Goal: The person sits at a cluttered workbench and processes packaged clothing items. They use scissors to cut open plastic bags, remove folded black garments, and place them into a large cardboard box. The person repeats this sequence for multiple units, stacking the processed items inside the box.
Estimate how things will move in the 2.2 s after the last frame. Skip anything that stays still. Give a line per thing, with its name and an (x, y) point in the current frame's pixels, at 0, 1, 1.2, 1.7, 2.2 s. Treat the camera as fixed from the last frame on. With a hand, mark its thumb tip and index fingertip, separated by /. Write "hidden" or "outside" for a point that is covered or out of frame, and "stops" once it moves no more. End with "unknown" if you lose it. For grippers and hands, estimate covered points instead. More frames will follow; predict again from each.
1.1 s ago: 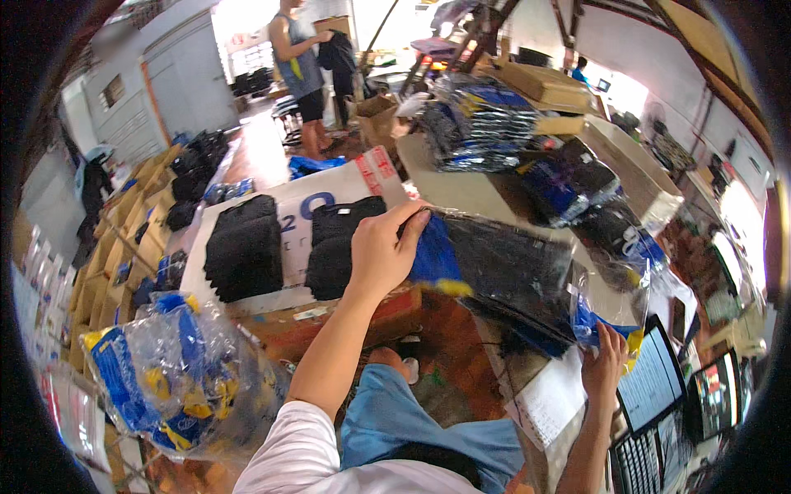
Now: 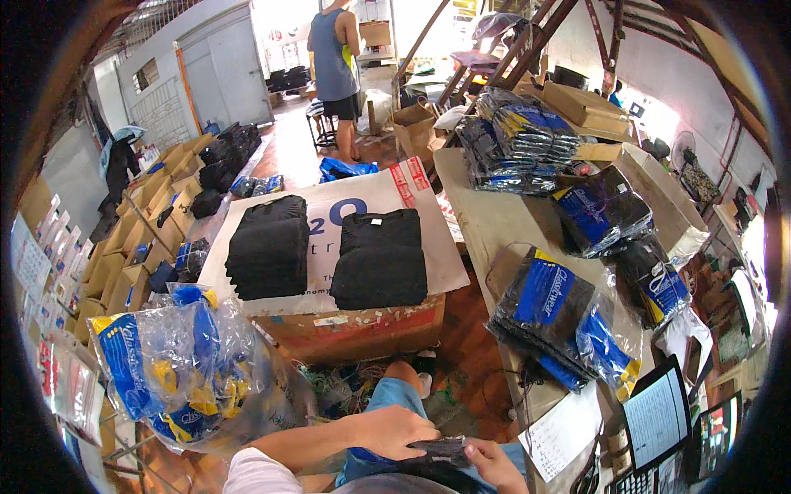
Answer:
black garment in clear plastic bag with blue and yellow label: (442, 452) (453, 441) (456, 449) (464, 437) (464, 381)
left hand: (422, 454)/(434, 440) (432, 447)/(427, 416) (424, 456)/(419, 425) (433, 446)/(426, 433) (399, 408)/(388, 390)
right hand: (464, 450)/(458, 453) (522, 443)/(526, 443) (538, 445)/(535, 446) (506, 445)/(519, 443) (564, 423)/(557, 398)

